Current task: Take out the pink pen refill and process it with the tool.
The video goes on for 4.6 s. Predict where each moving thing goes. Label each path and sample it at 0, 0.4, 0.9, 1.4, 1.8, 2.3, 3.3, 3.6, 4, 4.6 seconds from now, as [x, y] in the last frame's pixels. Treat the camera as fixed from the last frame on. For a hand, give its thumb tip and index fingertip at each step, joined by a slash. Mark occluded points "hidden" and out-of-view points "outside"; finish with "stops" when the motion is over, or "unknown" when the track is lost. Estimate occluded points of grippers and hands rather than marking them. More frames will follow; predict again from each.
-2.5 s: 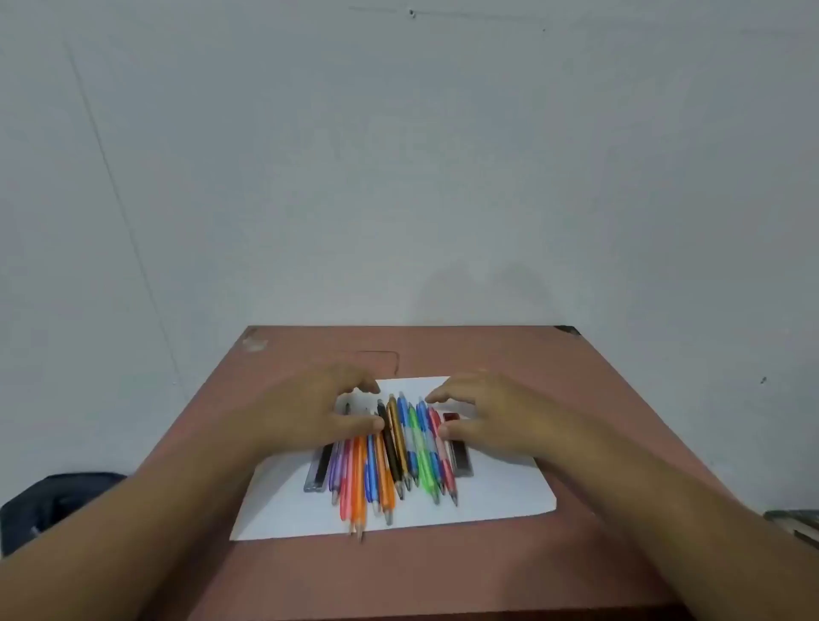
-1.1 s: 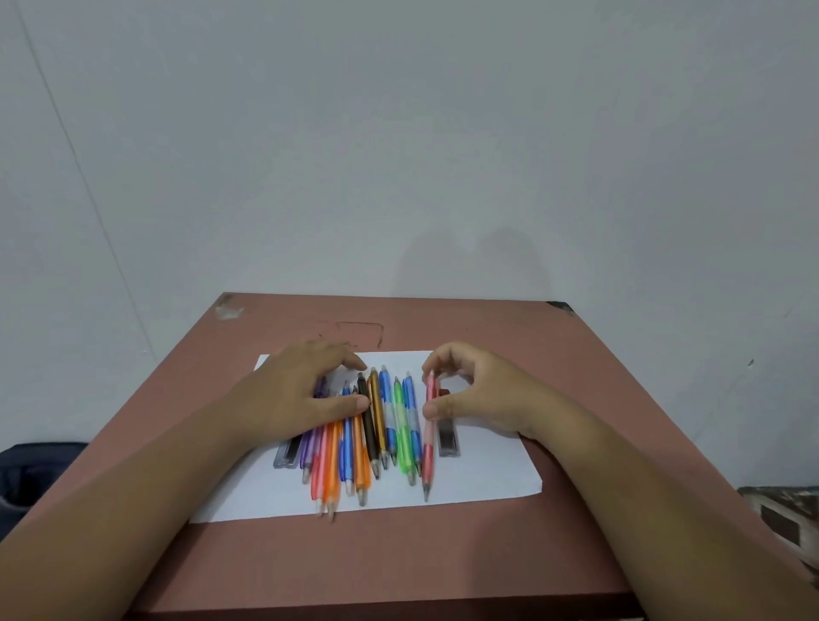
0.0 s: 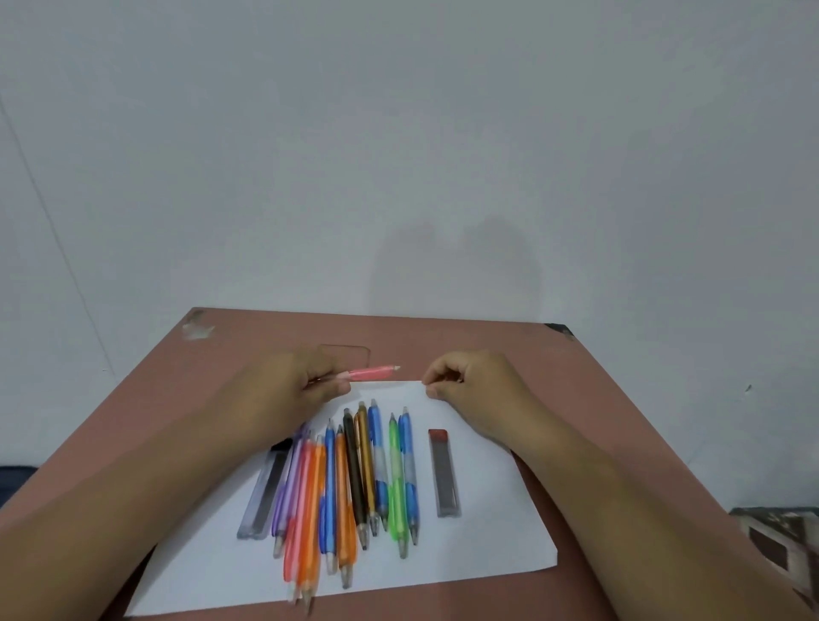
pink mechanical pencil: [352, 375] [358, 377] [364, 376] [354, 375] [355, 374] [398, 362] [399, 391] stops
clear lead case with red cap: [443, 472] [443, 472] [443, 472] [443, 472] [443, 472] [443, 472] [443, 472] [443, 472] [447, 496] [415, 390]
tiny pencil eraser: hidden hidden [409, 374] [425, 387] [438, 396] stops
left hand: [350, 380]/[345, 395] [354, 385]/[359, 385] [358, 382]/[368, 374] [350, 382]/[359, 375] [352, 382]/[360, 371] [359, 369]/[372, 343] [355, 378]/[366, 370] [352, 381]/[361, 376] [346, 377]/[358, 375] [374, 393]/[391, 374]
right hand: [429, 387]/[424, 386] [428, 391]/[421, 372] [413, 372]/[411, 374] [441, 382]/[439, 389] [435, 373]/[429, 359] [443, 357]/[435, 353] [435, 410]/[421, 406] [451, 453]/[418, 438] [460, 470]/[445, 456] [439, 380]/[439, 359]

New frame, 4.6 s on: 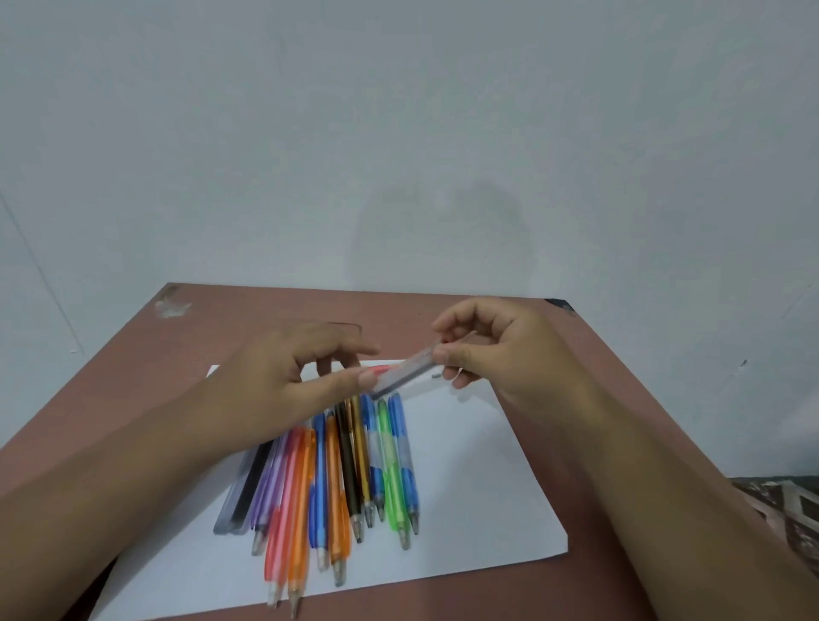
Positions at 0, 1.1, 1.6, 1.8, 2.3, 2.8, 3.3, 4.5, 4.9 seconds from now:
clear lead case with red cap: [412, 368] [396, 375] [408, 342] [413, 335] [415, 330] [415, 333] [412, 342] [428, 331] [407, 338]
left hand: [367, 371]/[384, 351] [362, 349]/[383, 332] [356, 349]/[379, 341] [365, 356]/[378, 347] [367, 357]/[380, 353] [362, 346]/[377, 343] [338, 316]/[361, 323] [310, 305]/[317, 318] [343, 319]/[350, 328]
right hand: [437, 357]/[437, 334] [401, 366]/[369, 358] [416, 342]/[405, 334] [419, 336]/[409, 319] [422, 327]/[418, 280] [421, 328]/[422, 313] [421, 337]/[422, 329] [434, 330]/[436, 324] [415, 338]/[419, 333]

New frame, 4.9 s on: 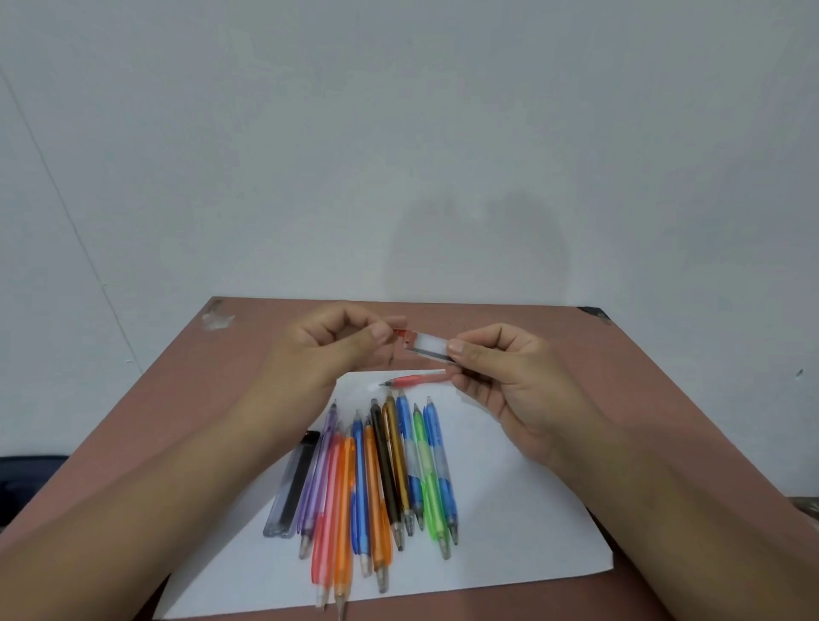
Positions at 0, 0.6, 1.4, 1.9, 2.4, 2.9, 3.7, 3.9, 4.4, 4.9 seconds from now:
pink mechanical pencil: [426, 379] [426, 379] [426, 379] [426, 379] [421, 377] [403, 329] [420, 332] [423, 331] [424, 330] [408, 300]
clear lead case with red cap: [444, 350] [452, 346] [495, 453] stops
thin pencil lead: hidden hidden [415, 344] [429, 359] [455, 341] [513, 297] [515, 297] [512, 298] hidden hidden
left hand: [381, 331]/[387, 340] [414, 363]/[417, 367] [387, 339]/[390, 342] [418, 352]/[424, 337] [405, 370]/[401, 373] [355, 339]/[367, 344] [367, 344]/[383, 351] [368, 344]/[383, 348] [369, 346]/[382, 348] [359, 337]/[381, 330]
right hand: [451, 349]/[454, 344] [459, 342]/[465, 346] [473, 426]/[501, 430] [437, 370]/[436, 367] [458, 356]/[451, 352] [497, 314]/[487, 308] [504, 306]/[489, 301] [495, 314]/[480, 301] [472, 337]/[467, 299] [482, 365]/[470, 364]

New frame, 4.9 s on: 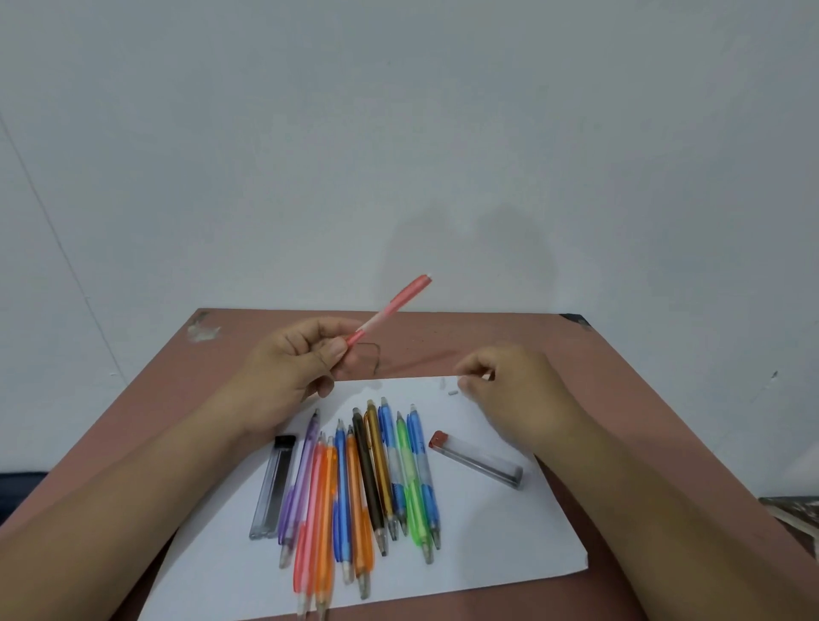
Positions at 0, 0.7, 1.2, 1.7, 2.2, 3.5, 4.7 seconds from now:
pink mechanical pencil: [386, 311] [385, 345] [386, 346] [388, 344] [390, 352] [378, 345] [454, 358]
small clear pencil cap: [443, 383] hidden hidden hidden hidden [431, 342] hidden
tiny pencil eraser: [453, 392] [440, 335] [443, 337] [444, 334] hidden hidden hidden
left hand: [343, 347]/[365, 340] [345, 357]/[366, 348] [348, 358]/[371, 347] [348, 357]/[370, 347] [345, 354]/[366, 341] [332, 350]/[354, 341] [415, 407]/[435, 363]
right hand: [464, 373]/[453, 372] [453, 347]/[448, 338] [455, 346]/[453, 341] [454, 342]/[453, 335] [461, 356]/[453, 359] [448, 348]/[444, 333] [499, 299]/[470, 315]

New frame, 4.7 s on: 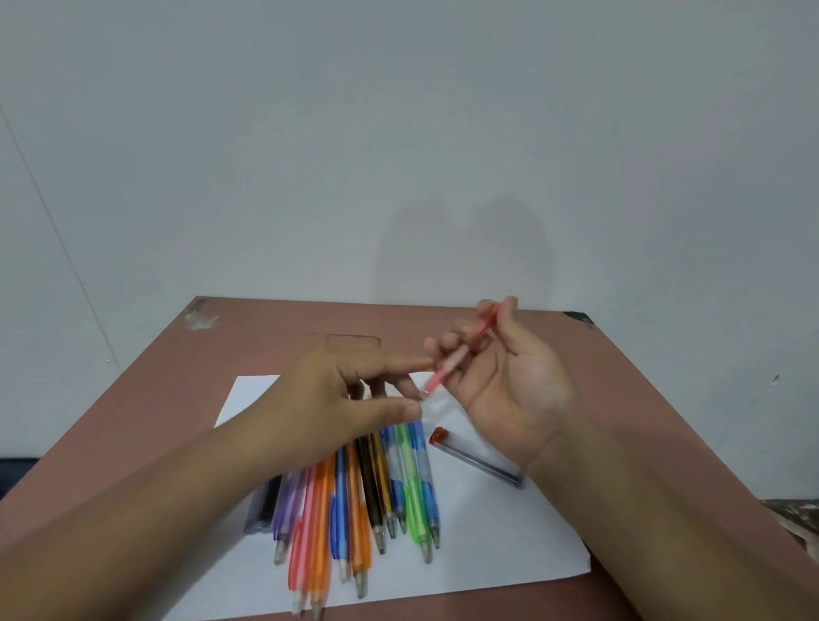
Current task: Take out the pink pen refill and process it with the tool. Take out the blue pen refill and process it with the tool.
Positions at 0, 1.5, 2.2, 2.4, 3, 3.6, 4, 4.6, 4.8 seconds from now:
pink mechanical pencil: [459, 353] [512, 355] [507, 354] [504, 356] [471, 337] [591, 412] stops
clear lead case with red cap: [476, 457] [476, 457] [476, 457] [476, 457] [476, 457] [476, 457] [476, 457] [462, 437] [467, 415]
left hand: [418, 403]/[439, 358] [406, 412]/[448, 399] [433, 407]/[447, 404] [432, 404]/[444, 407] [435, 406]/[441, 410] [528, 446]/[517, 403] [491, 421]/[489, 401] [357, 412]/[354, 383] [342, 409]/[353, 391]
right hand: [505, 294]/[476, 309] [562, 305]/[552, 335] [555, 311]/[551, 339] [553, 310]/[547, 340] [468, 312]/[449, 302] [595, 399]/[591, 411] [594, 403]/[594, 412] [455, 435]/[458, 427] [467, 416]/[473, 414]

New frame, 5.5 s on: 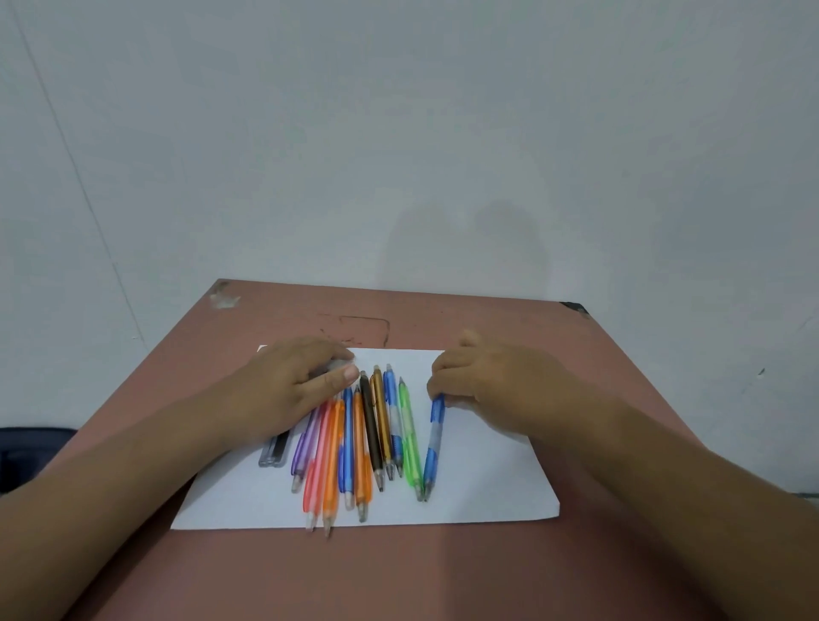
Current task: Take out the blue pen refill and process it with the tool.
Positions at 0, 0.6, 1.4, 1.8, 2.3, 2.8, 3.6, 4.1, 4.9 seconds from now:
clear lead case with red cap: [475, 397] [483, 403] [483, 403] [483, 403] [483, 403] [483, 403] [483, 403] [483, 403] [449, 375]
blue mechanical pencil with pale band: [434, 442] [393, 313] [359, 338] [361, 340] [371, 339] [363, 331] [382, 331] [400, 345] [405, 346]
tiny pencil eraser: hidden hidden [403, 340] [405, 341] [418, 339] [449, 363] [449, 364] [449, 364] hidden
left hand: [358, 367]/[360, 357] [402, 316]/[409, 300] [356, 345]/[369, 340] [357, 345]/[370, 336] [366, 346]/[382, 326] [357, 334]/[376, 319] [375, 338]/[389, 318] [369, 339]/[380, 328] [405, 348]/[415, 325]
right hand: [446, 403]/[435, 398] [437, 308]/[429, 312] [444, 353]/[434, 351] [443, 355]/[434, 345] [423, 339]/[419, 340] [458, 358]/[461, 371] [438, 327]/[427, 326] [450, 345]/[441, 348] [447, 382]/[458, 372]

